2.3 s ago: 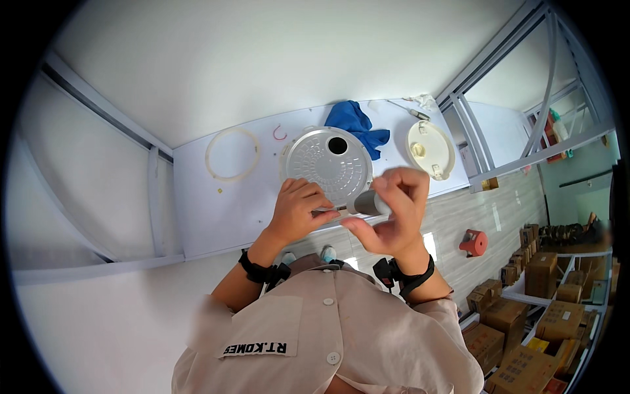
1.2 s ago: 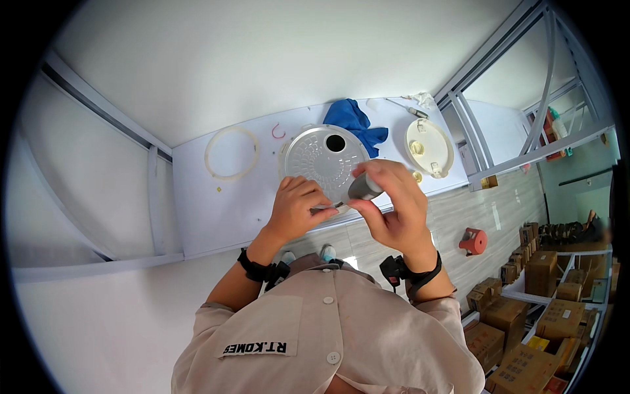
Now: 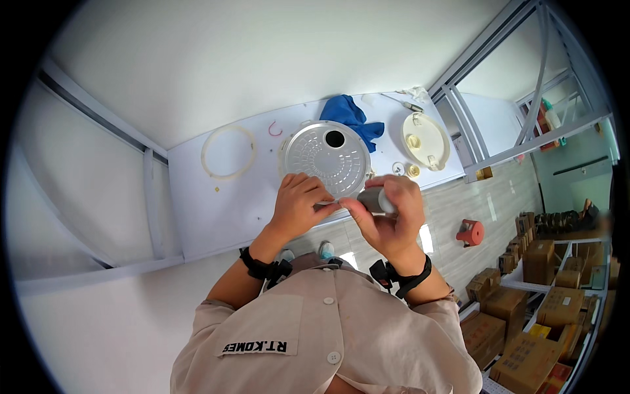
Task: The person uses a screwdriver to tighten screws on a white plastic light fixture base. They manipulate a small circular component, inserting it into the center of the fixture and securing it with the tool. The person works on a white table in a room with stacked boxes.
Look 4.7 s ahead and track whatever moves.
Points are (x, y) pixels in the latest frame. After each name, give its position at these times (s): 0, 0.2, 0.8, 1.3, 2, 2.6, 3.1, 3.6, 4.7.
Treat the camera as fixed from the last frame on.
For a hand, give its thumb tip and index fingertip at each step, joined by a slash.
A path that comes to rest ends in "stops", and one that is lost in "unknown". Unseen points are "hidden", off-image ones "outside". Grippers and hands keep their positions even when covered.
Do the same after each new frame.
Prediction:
large gray-handled screwdriver: (369, 200) (368, 172) (407, 227) (436, 197) (447, 184) (451, 182) (438, 182) (428, 181) (412, 182)
small cream round cap: (412, 170) (412, 170) (412, 170) (412, 170) (412, 170) (412, 176) (423, 185) (417, 182) (403, 182)
left hand: (335, 206)/(327, 203) (335, 205)/(326, 203) (336, 205)/(330, 203) (400, 193)/(397, 192) (408, 182)/(399, 167) (415, 188)/(409, 170) (425, 196)/(422, 177) (398, 183)/(389, 161) (397, 172)/(384, 157)
right hand: (344, 201)/(378, 173) (350, 183)/(388, 134) (382, 213)/(392, 210) (427, 193)/(431, 191) (440, 184)/(441, 181) (442, 184)/(442, 178) (430, 188)/(425, 181) (421, 185)/(421, 178) (407, 186)/(409, 175)

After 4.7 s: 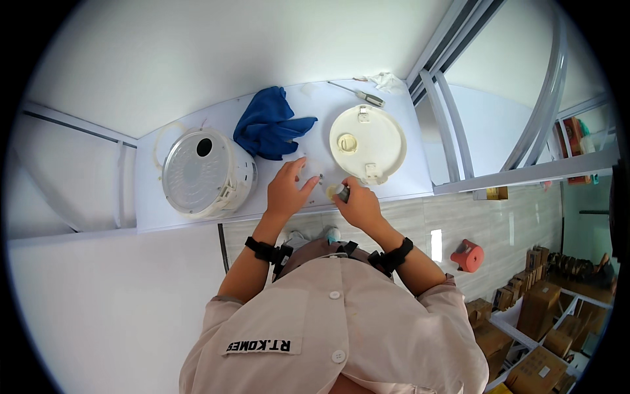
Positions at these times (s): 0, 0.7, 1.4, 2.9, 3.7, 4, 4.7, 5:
large gray-handled screwdriver: (345, 193) (350, 181) (370, 162) (366, 144) (367, 142) (364, 142) (365, 144) (363, 148)
small translucent sealing ring: (317, 180) (315, 177) (350, 162) (348, 145) stops
left hand: (317, 180)/(305, 160) (319, 189)/(310, 165) (341, 162)/(341, 155) (340, 140)/(340, 138) stops
right hand: (335, 197)/(343, 184) (336, 185)/(344, 178) (358, 166)/(367, 165) (356, 145)/(364, 143) (354, 142)/(364, 144) (351, 142)/(362, 144) (355, 147)/(363, 146) (353, 154)/(362, 145)

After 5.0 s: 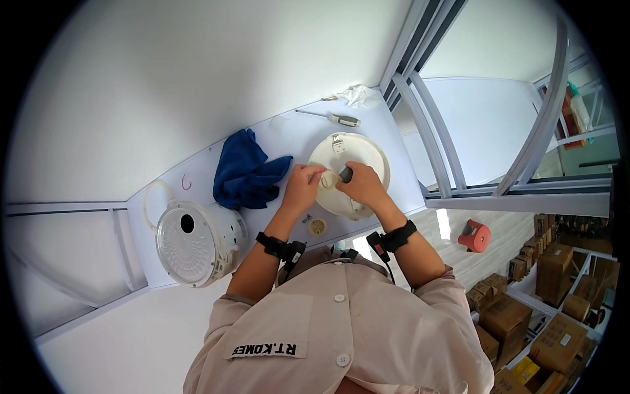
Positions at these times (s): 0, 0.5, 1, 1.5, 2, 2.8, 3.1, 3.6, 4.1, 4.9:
large gray-handled screwdriver: (345, 174) (342, 176) (343, 181) (340, 185) (342, 187) (387, 191) (395, 200) (397, 213) (389, 230) (393, 217)
small cream round cap: (317, 227) (317, 227) (317, 227) (317, 227) (317, 227) (317, 227) (318, 225) (315, 222) (348, 226) (373, 207)
left hand: (319, 174)/(323, 170) (319, 181)/(326, 170) (322, 175)/(326, 169) (323, 174)/(325, 171) (323, 174)/(324, 170) (324, 232)/(318, 207) (321, 233)/(319, 212) (319, 232)/(317, 212) (348, 239)/(347, 211) (323, 191)/(302, 177)
right hand: (337, 185)/(344, 171) (324, 189)/(342, 172) (325, 190)/(337, 168) (326, 193)/(331, 173) (333, 194)/(334, 175) (369, 189)/(377, 174) (375, 198)/(383, 186) (379, 212)/(384, 201) (369, 234)/(371, 213) (373, 217)/(378, 195)

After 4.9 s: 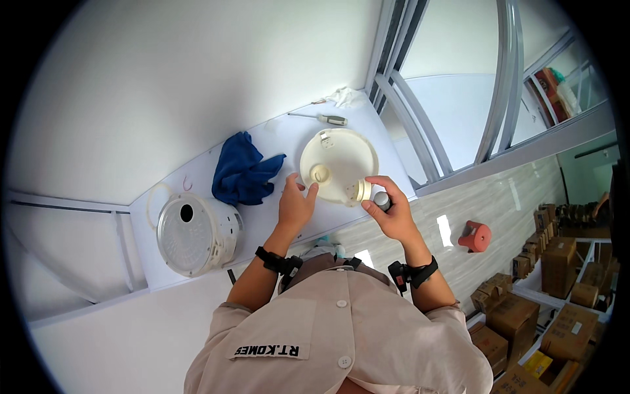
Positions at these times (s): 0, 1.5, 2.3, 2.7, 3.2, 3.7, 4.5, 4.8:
large gray-handled screwdriver: (382, 201) (373, 202) (371, 208) (372, 207) (360, 206) (360, 201) (365, 194) (363, 188)
round white plastic lid: (339, 166) (361, 190) (366, 196) (368, 196) (365, 194) (360, 187) (362, 182) (362, 179)
small cream round cap: (361, 191) (359, 187) (354, 196) (353, 194) (345, 191) (344, 188) (351, 184) (348, 179)
left hand: (316, 187)/(296, 175) (326, 177)/(322, 158) (332, 187)/(329, 159) (334, 188)/(332, 158) (332, 186)/(329, 157) (337, 189)/(330, 155) (339, 195)/(339, 152) (337, 191)/(333, 150)
right hand: (363, 203)/(366, 181) (361, 203)/(362, 179) (357, 211)/(358, 188) (356, 208)/(357, 185) (352, 209)/(347, 185) (351, 205)/(349, 183) (348, 196)/(358, 177) (345, 190)/(355, 172)

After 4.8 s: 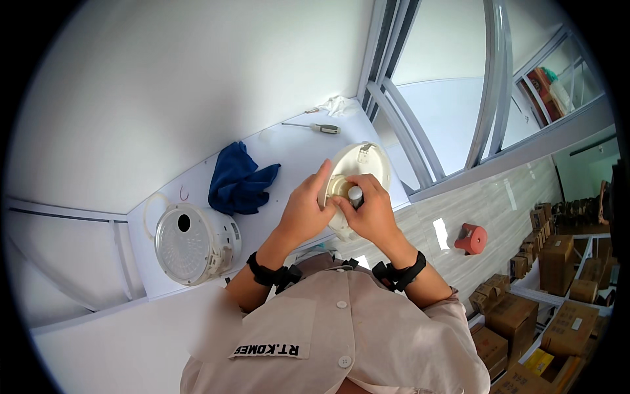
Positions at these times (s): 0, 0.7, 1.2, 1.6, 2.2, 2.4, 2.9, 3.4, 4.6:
large gray-handled screwdriver: (355, 196) (385, 203) (379, 200) (384, 200) (374, 199) (378, 203) (382, 204) (384, 208) (366, 192)
round white plastic lid: (354, 187) (338, 195) (335, 191) (340, 183) (325, 163) (326, 168) (330, 180) (335, 181) (350, 162)
small cream round cap: (341, 188) (316, 193) (314, 192) (319, 179) (299, 155) (302, 160) (308, 170) (312, 168) (347, 147)
left hand: (331, 200)/(326, 160) (309, 203)/(301, 174) (306, 206)/(296, 179) (288, 213)/(281, 197) (314, 190)/(294, 172) (314, 196)/(296, 175) (316, 206)/(302, 188) (321, 204)/(311, 185) (335, 216)/(334, 184)
right hand: (338, 198)/(348, 181) (373, 203)/(380, 196) (371, 198)/(374, 189) (375, 192)/(377, 185) (362, 183)/(369, 168) (360, 191)/(368, 173) (364, 196)/(370, 184) (374, 191)/(373, 172) (338, 194)/(382, 144)

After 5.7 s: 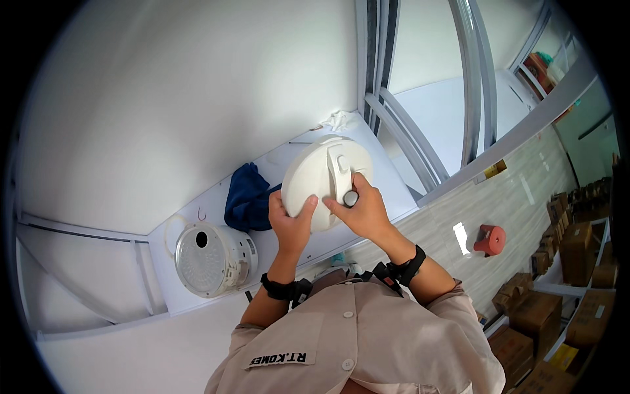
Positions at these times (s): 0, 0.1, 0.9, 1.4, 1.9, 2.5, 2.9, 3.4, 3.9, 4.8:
large gray-handled screwdriver: (350, 199) (350, 199) (375, 200) (393, 209) (372, 211) (373, 207) (371, 206) (375, 200) (374, 201) (370, 206)
round white plastic lid: (325, 180) (325, 181) (298, 174) (304, 183) (319, 181) (336, 180) (335, 180) (344, 177) (342, 177) (315, 168)
curved white lid handle: (340, 172) (339, 173) (365, 176) (390, 188) (362, 182) (361, 180) (360, 180) (367, 175) (366, 173) (324, 168)
left hand: (312, 197)/(293, 191) (312, 196)/(293, 191) (284, 190)/(269, 189) (289, 194)/(276, 192) (305, 195)/(291, 194) (325, 198)/(314, 190) (324, 201)/(315, 192) (335, 200)/(327, 190) (333, 198)/(326, 187) (290, 176)/(287, 168)
right hand: (326, 201)/(342, 181) (326, 201)/(342, 181) (352, 198)/(359, 182) (373, 202)/(377, 181) (352, 211)/(367, 167) (351, 207)/(370, 162) (349, 207)/(368, 162) (351, 200)/(376, 153) (349, 200)/(377, 151) (344, 210)/(353, 186)

